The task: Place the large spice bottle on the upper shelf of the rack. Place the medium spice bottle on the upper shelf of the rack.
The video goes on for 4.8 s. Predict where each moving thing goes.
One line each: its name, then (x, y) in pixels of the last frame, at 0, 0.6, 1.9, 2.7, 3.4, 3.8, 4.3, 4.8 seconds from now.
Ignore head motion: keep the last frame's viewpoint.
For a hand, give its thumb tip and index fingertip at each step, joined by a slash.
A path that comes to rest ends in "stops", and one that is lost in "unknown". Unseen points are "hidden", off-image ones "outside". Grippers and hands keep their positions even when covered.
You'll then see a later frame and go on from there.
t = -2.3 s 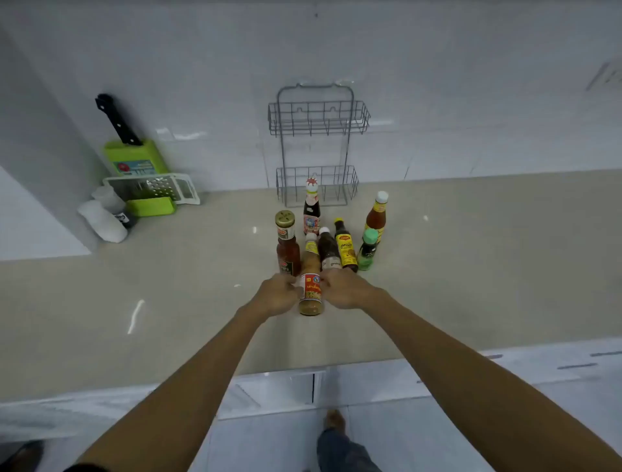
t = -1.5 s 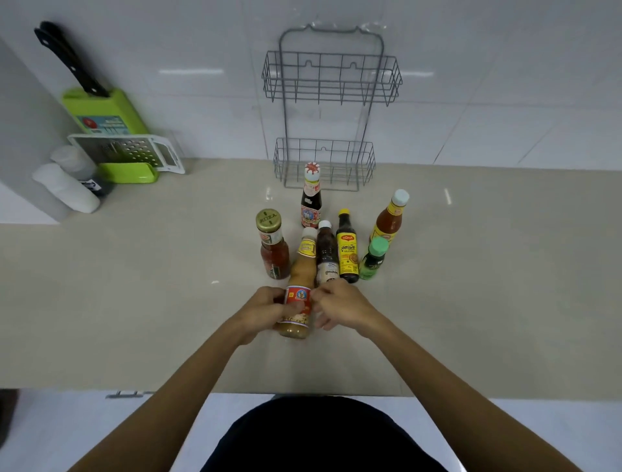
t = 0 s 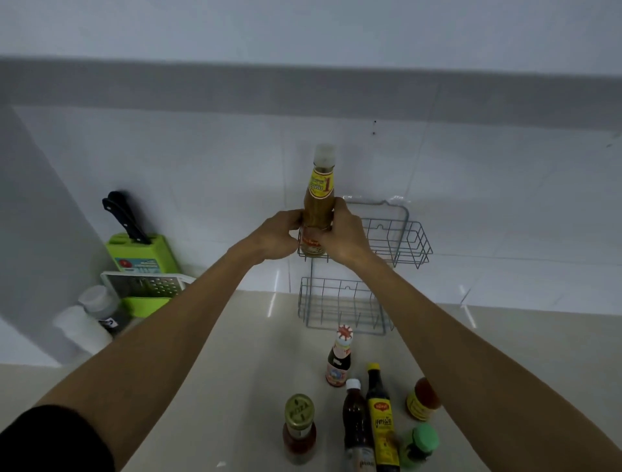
medium dark sauce bottle with white cap: (358, 430) (358, 430) (359, 466) (386, 277) (369, 196) (346, 216) stops
left hand: (291, 250)/(307, 218) (307, 260)/(295, 225) outside (374, 351)/(373, 308) (322, 246)/(286, 214) (325, 240)/(308, 225) (320, 245)/(295, 228) (378, 361)/(374, 361)
right hand: (307, 232)/(325, 211) (320, 240)/(334, 221) outside (366, 299)/(370, 284) (346, 214)/(369, 187) (330, 237)/(343, 214) (336, 233)/(357, 220) (381, 347)/(392, 359)

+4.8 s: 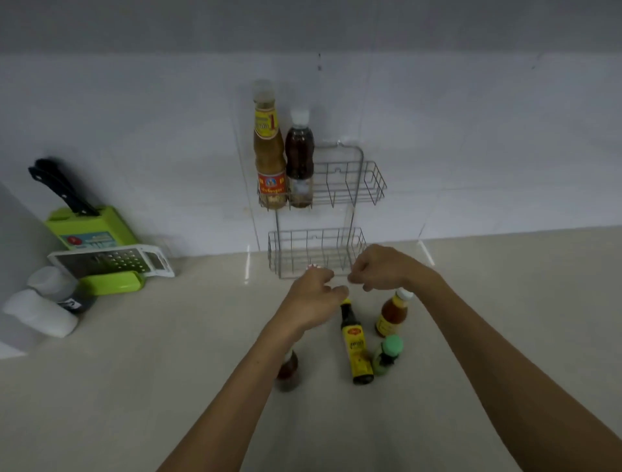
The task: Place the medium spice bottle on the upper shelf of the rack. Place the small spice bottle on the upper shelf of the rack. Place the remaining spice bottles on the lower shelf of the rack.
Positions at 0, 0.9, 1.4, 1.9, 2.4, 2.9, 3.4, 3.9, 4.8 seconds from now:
Maggi bottle with yellow cap: (356, 343) (349, 332) (351, 191) (331, 146) (326, 165) stops
red sauce bottle with gold lid: (288, 370) (288, 370) (288, 370) (288, 370) (288, 370) (288, 370) (288, 370) (280, 364) (302, 339)
left hand: (346, 287)/(342, 286) (357, 361)/(346, 363) (357, 244)/(357, 231) (279, 199)/(261, 191) (280, 221)/(269, 196) (289, 226)/(270, 194) (286, 260)/(267, 234) (287, 397)/(282, 365) (322, 364)/(321, 349)
right hand: (348, 276)/(359, 286) (339, 329)/(350, 320) (342, 218)/(350, 204) (323, 167)/(337, 151) (321, 190)/(326, 168) (319, 191)/(339, 170) (329, 227)/(343, 204) (256, 351)/(272, 326) (290, 290)/(318, 286)

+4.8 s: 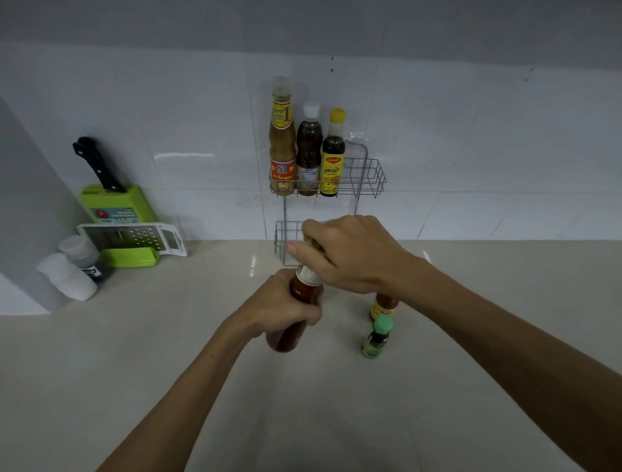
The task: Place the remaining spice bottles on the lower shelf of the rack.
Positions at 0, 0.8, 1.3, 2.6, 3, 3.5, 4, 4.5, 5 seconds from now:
red sauce bottle with gold lid: (299, 302) (312, 302) (312, 297) (274, 231) (281, 221) (287, 223) (286, 226) stops
left hand: (316, 318)/(315, 306) (332, 320)/(330, 308) (338, 304)/(331, 295) (289, 246)/(277, 223) (294, 231)/(282, 217) (296, 234)/(288, 224) (299, 230)/(286, 226) (287, 242)/(276, 237) (314, 293)/(300, 267)
right hand: (292, 241)/(316, 245) (311, 225)/(331, 241) (304, 221)/(328, 237) (308, 235)/(307, 230) (315, 236)/(311, 243) (302, 237)/(300, 229) (295, 235)/(293, 239) (308, 231)/(306, 233) (307, 260)/(311, 255)

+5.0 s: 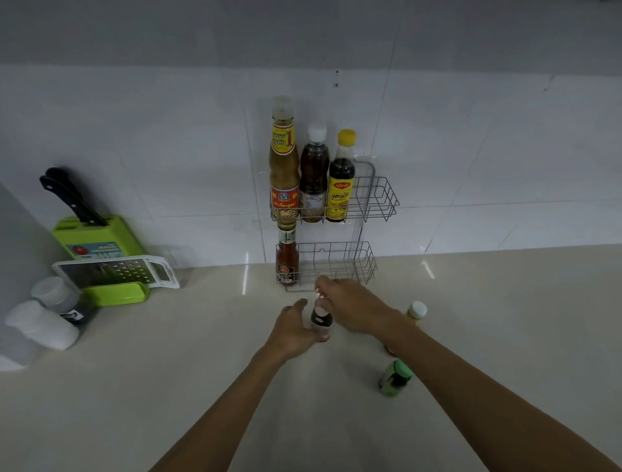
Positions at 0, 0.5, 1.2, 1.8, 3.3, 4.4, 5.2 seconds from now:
small dark sauce bottle with red-and-white cap: (322, 315) (324, 299) (329, 314) (330, 283) (309, 255) stops
small green-capped bottle: (395, 378) (395, 378) (395, 378) (395, 378) (395, 378) (393, 377) (365, 370)
left hand: (326, 333)/(307, 301) (340, 325)/(334, 307) (347, 338)/(335, 305) (335, 334)/(319, 294) (292, 262)/(284, 247) (365, 355)/(364, 335) (393, 412)/(389, 400)
right hand: (317, 298)/(321, 292) (328, 258)/(354, 275) (338, 264)/(355, 276) (305, 290)/(318, 289) (298, 262)/(310, 247) (388, 373)/(390, 337) (383, 320)/(392, 333)

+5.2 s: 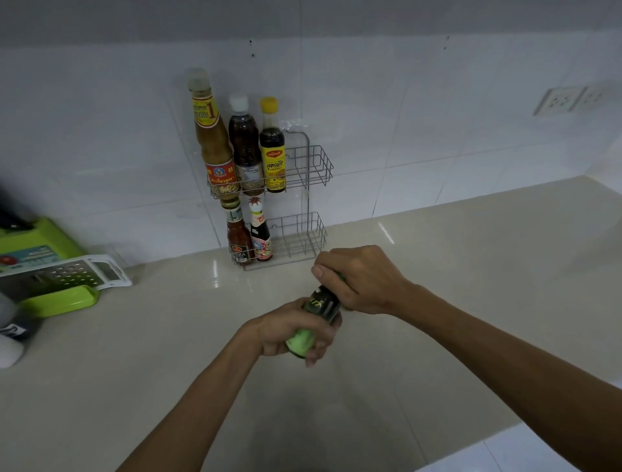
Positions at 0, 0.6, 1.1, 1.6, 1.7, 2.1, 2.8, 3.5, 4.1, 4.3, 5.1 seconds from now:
small green-capped bottle: (315, 316) (300, 311) (297, 310) (297, 297) (306, 275) (305, 261) (292, 219) (280, 237) stops
orange chili sauce bottle with yellow label and white cap: (351, 289) (351, 289) (351, 289) (351, 289) (351, 289) (351, 289) (351, 289) (351, 289) (351, 289) (353, 285) (293, 294)
left hand: (336, 340)/(334, 332) (320, 339)/(325, 327) (313, 334)/(322, 323) (320, 322)/(319, 306) (321, 297)/(316, 281) (315, 285)/(304, 257) (259, 261)/(260, 243) (259, 269)/(253, 246) (291, 282)/(287, 265) (315, 296)/(312, 278) (314, 311)/(315, 291)
right hand: (317, 262)/(330, 275) (297, 257)/(321, 274) (288, 257)/(311, 277) (288, 239)/(309, 264) (300, 230)/(311, 245) (307, 210)/(327, 233) (282, 226)/(289, 215) (272, 244)/(279, 232) (315, 242)/(316, 236) (350, 270)/(357, 263) (298, 239)/(324, 250)

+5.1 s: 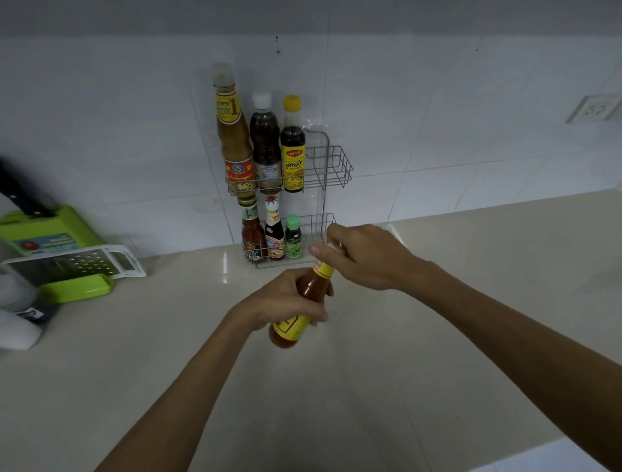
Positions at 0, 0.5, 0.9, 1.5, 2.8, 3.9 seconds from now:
orange chili sauce bottle with yellow label and white cap: (305, 297) (318, 287) (320, 279) (325, 276) (318, 225) (311, 228)
left hand: (327, 317)/(329, 296) (333, 309)/(328, 283) (334, 298)/(322, 273) (341, 307)/(330, 265) (273, 273)/(276, 247) (285, 267)/(278, 245)
right hand: (315, 243)/(341, 255) (330, 227)/(344, 254) (327, 227)/(336, 241) (325, 208)/(343, 233) (311, 226)/(317, 217) (309, 239)/(321, 226)

